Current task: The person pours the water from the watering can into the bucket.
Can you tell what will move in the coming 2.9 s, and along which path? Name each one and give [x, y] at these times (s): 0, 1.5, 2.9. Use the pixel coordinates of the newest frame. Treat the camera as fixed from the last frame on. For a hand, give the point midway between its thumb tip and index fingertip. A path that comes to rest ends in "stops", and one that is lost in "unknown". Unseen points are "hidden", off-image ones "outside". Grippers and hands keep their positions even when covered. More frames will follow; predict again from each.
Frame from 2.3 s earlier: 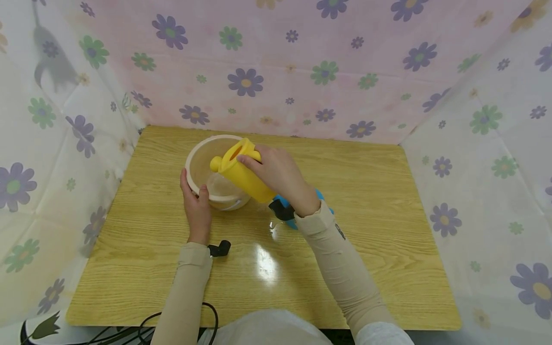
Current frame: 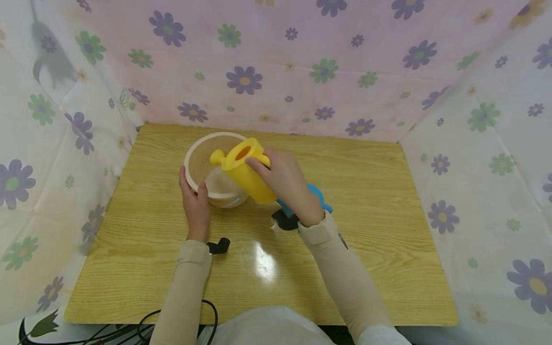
yellow watering can: [250, 171] [332, 166] [318, 170]
right hand: [260, 167] [361, 177] [340, 179]

